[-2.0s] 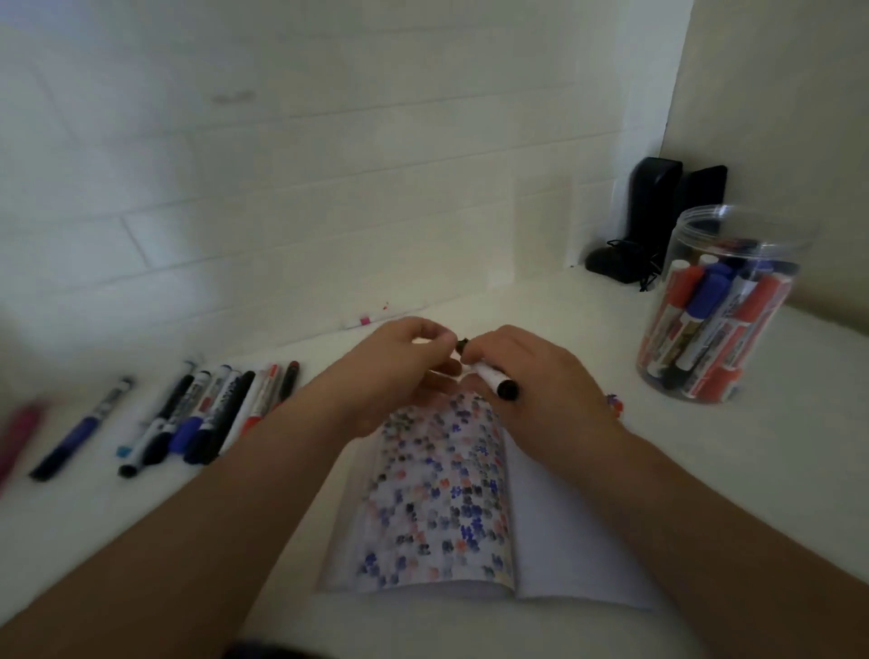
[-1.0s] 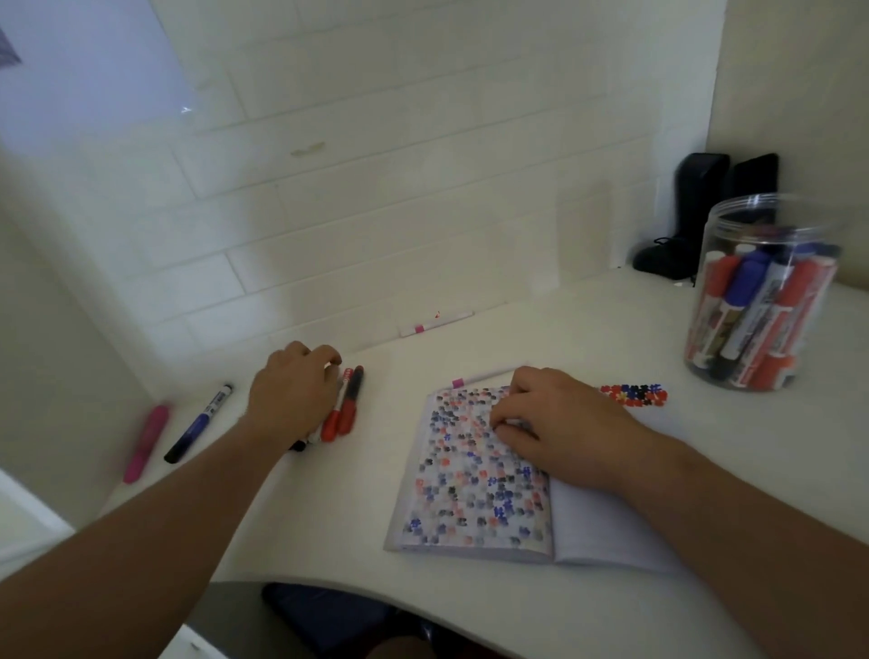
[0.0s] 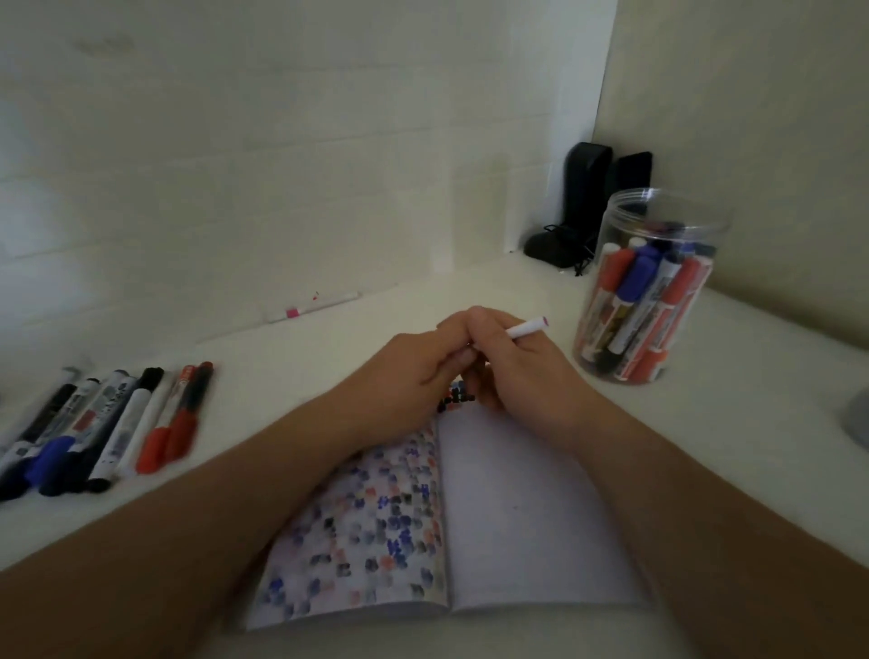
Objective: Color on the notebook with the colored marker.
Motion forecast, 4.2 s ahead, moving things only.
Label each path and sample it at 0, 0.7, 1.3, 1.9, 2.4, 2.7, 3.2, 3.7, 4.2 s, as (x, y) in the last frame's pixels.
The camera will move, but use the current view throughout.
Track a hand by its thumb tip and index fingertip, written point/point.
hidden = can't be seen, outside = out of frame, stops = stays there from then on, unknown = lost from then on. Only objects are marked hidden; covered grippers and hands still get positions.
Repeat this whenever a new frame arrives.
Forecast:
thin white marker with purple band: (500, 338) (510, 317) (509, 354) (497, 358) (501, 355) (502, 359) (506, 357) (531, 303) (491, 332)
left hand: (473, 346)/(497, 334) (460, 370)/(447, 353) (454, 422)/(454, 391) (454, 423)/(455, 391) (454, 423)/(454, 392) (455, 424)/(454, 391) (455, 424)/(454, 392) (433, 353)/(409, 295) (446, 354)/(420, 286)
right hand: (474, 309)/(455, 351) (500, 294)/(475, 325) (478, 380)/(499, 385) (474, 382)/(496, 383) (479, 379)/(503, 380) (476, 384)/(501, 386) (477, 383)/(503, 386) (539, 302)/(529, 299) (515, 331)/(511, 333)

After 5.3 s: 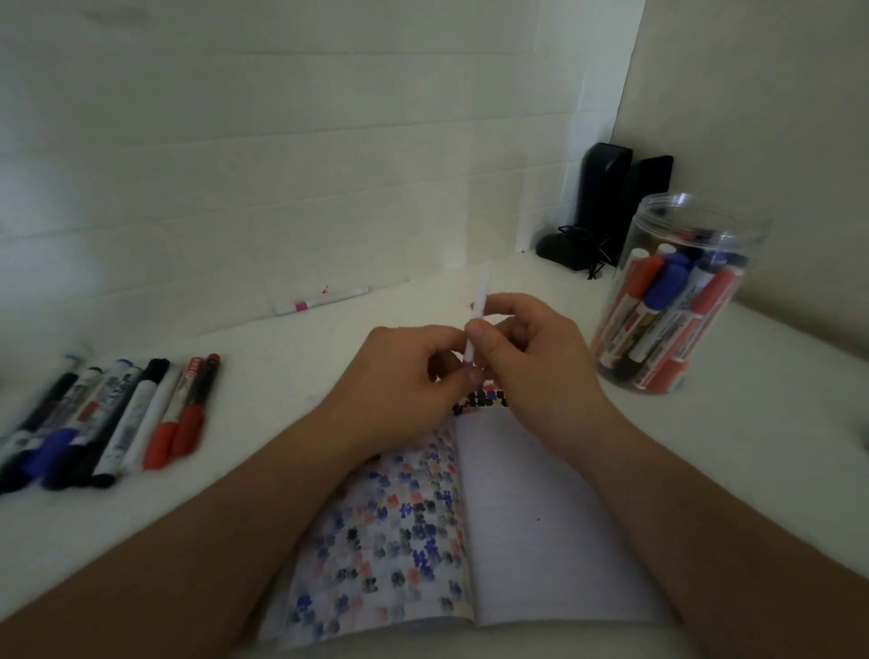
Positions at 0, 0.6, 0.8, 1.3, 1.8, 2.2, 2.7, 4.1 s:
thin white marker with purple band: (475, 323) (132, 397) (130, 397) (124, 397) stops
thin white marker with pink band: (322, 300) (322, 300) (322, 300) (338, 297) (515, 293) (527, 349) (559, 335) (539, 363)
left hand: (481, 367)/(489, 360) (164, 398)/(165, 383) (178, 376)/(178, 376) (309, 311)/(312, 293) (488, 312)/(498, 321) (497, 365)/(503, 371) (480, 417)/(482, 387) (487, 431)/(484, 398)
right hand: (474, 320)/(472, 309) (392, 444)/(390, 428) (392, 442)/(391, 426) (401, 445)/(392, 421) (478, 305)/(479, 307) (507, 321)/(474, 347) (510, 325)/(510, 356) (495, 387)/(520, 390)

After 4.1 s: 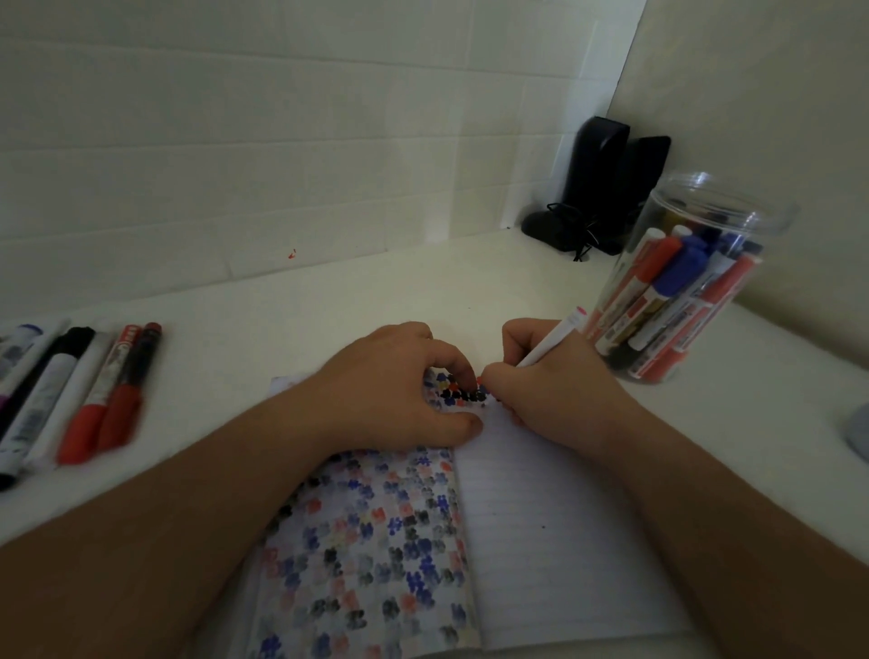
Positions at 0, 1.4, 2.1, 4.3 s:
thin white marker with pink band: (542, 349) (543, 322) (523, 328) hidden
left hand: (483, 423)/(478, 386) (456, 340)/(456, 327) (456, 344)/(456, 334) (323, 461)/(343, 433)
right hand: (490, 374)/(520, 378) (515, 307)/(511, 321) (497, 317)/(503, 329) (469, 490)/(448, 436)

